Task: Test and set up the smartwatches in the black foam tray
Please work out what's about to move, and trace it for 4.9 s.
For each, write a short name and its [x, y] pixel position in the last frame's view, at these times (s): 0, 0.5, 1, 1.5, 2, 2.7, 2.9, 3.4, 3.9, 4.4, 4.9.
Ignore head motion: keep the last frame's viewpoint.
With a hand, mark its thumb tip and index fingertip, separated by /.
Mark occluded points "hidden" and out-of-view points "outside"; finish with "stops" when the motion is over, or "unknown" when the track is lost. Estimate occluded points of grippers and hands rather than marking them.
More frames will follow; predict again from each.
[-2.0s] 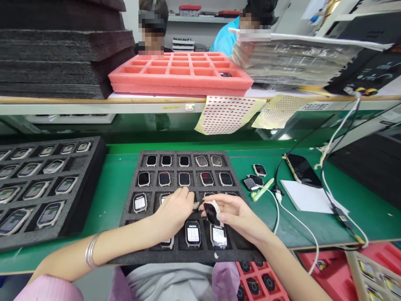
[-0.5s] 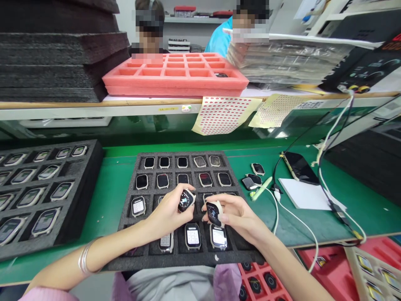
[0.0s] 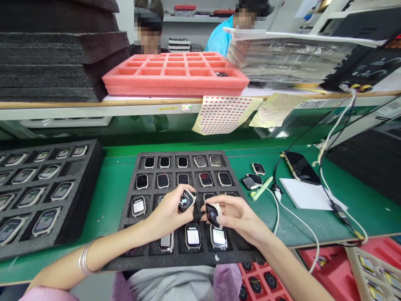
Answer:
silver-cased smartwatch: [213, 215] [213, 214] [214, 213] [215, 203] [218, 205] [215, 211] stops
left hand: [194, 207]/[196, 193] [193, 205]/[195, 191] [192, 206]/[195, 192] [195, 201]/[193, 187] [196, 197]/[195, 190] [191, 207]/[195, 193] stops
right hand: [218, 219]/[208, 201] [218, 217]/[208, 199] [218, 216]/[208, 199] [219, 200]/[208, 184] [218, 202]/[210, 185] [219, 215]/[212, 199] stops

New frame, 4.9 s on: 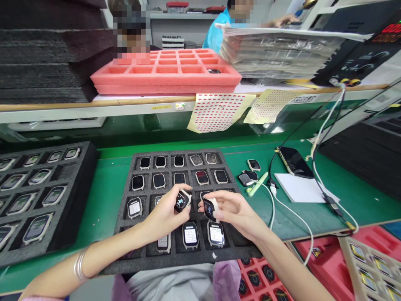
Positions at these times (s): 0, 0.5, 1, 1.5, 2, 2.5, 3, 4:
silver-cased smartwatch: [210, 208] [211, 210] [210, 202] [216, 201] [216, 203] [239, 228] [241, 250] [241, 250]
silver-cased smartwatch: [182, 201] [182, 202] [184, 195] [186, 197] [187, 200] [188, 202] [186, 199] [184, 189]
silver-cased smartwatch: hidden hidden hidden hidden hidden [228, 198] [228, 200] [218, 187]
black foam watch tray: [181, 205] [181, 205] [181, 205] [181, 205] [181, 205] [181, 205] [181, 204] [181, 215]
left hand: [187, 207]/[192, 191] [186, 207]/[191, 192] [188, 204]/[188, 183] [189, 197]/[192, 187] [190, 198]/[193, 190] [196, 200]/[194, 193] [195, 209]/[192, 190] [195, 198]/[191, 179]
right hand: [213, 213]/[206, 197] [214, 214]/[207, 198] [214, 202]/[204, 183] [215, 197]/[208, 182] [213, 210]/[208, 184] [238, 236]/[228, 208] [222, 195]/[222, 194] [222, 189]/[212, 171]

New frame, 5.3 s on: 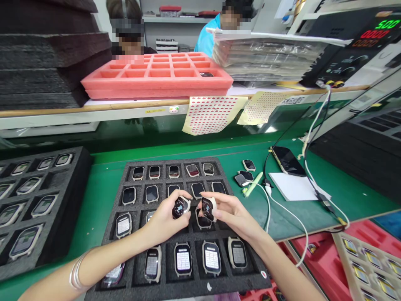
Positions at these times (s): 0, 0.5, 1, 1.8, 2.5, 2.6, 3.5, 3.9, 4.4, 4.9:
left hand: [188, 213]/[191, 199] [187, 215]/[191, 204] [186, 213]/[190, 202] [186, 210]/[190, 196] [187, 205]/[193, 193] [188, 206]/[194, 194] [193, 203]/[193, 195] [194, 209]/[191, 193] [189, 208]/[189, 192] [186, 211]/[190, 194]
right hand: [211, 211]/[201, 193] [212, 212]/[201, 194] [212, 212]/[201, 194] [212, 213]/[201, 196] [213, 201]/[204, 184] [213, 200]/[204, 185] [215, 199]/[205, 184] [221, 202]/[210, 185] [217, 209]/[205, 192] [218, 212]/[206, 195]

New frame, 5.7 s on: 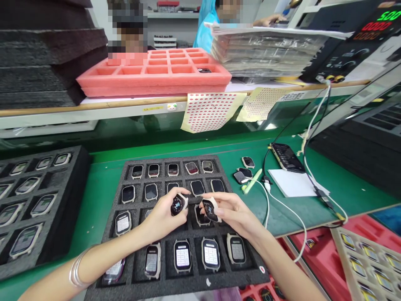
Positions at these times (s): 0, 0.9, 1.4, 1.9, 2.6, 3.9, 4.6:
left hand: [185, 210]/[190, 195] [184, 209]/[190, 192] [185, 210]/[188, 191] [188, 208]/[192, 195] [192, 204]/[192, 197] [185, 214]/[191, 201] [186, 212]/[190, 199]
right hand: [214, 211]/[203, 195] [218, 213]/[206, 196] [214, 198]/[201, 184] [212, 199]/[204, 183] [212, 201]/[206, 182] [217, 212]/[209, 195] [216, 215]/[207, 198]

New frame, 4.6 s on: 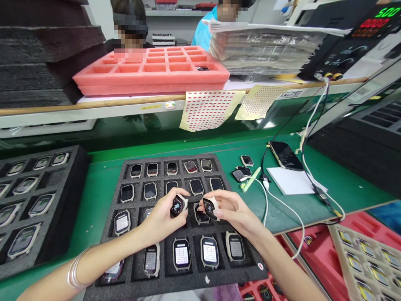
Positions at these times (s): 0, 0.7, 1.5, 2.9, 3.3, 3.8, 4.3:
silver-cased smartwatch: [211, 208] [210, 209] [208, 202] [209, 207] [205, 199] [199, 200] [202, 203]
left hand: [185, 210]/[189, 197] [184, 209]/[189, 196] [185, 207]/[188, 190] [183, 206]/[186, 193] [186, 203]/[186, 189] [182, 205]/[186, 190] [184, 211]/[189, 197]
right hand: [214, 213]/[206, 196] [214, 215]/[206, 197] [213, 198]/[201, 185] [213, 209]/[203, 193] [211, 202]/[200, 184] [202, 205]/[193, 190] [204, 207]/[195, 192]

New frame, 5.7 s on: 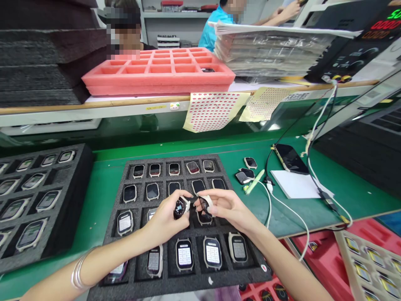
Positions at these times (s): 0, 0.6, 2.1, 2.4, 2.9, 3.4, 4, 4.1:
silver-cased smartwatch: [206, 206] [206, 203] [212, 201] [213, 202] [226, 213] [226, 215] stops
silver-cased smartwatch: [204, 217] [204, 217] [204, 217] [204, 217] [204, 217] [204, 216] [213, 201] [208, 198]
left hand: [186, 211]/[192, 197] [188, 210]/[192, 195] [188, 204]/[191, 192] [188, 205]/[192, 193] [193, 206]/[193, 195] [193, 201]/[192, 196] [187, 199]/[183, 187] [188, 200]/[184, 188]
right hand: [208, 209]/[199, 194] [208, 207]/[198, 191] [212, 199]/[204, 181] [210, 199]/[203, 182] [224, 223]/[215, 200] [206, 217]/[200, 213] [206, 195]/[202, 190] [205, 194]/[198, 183]

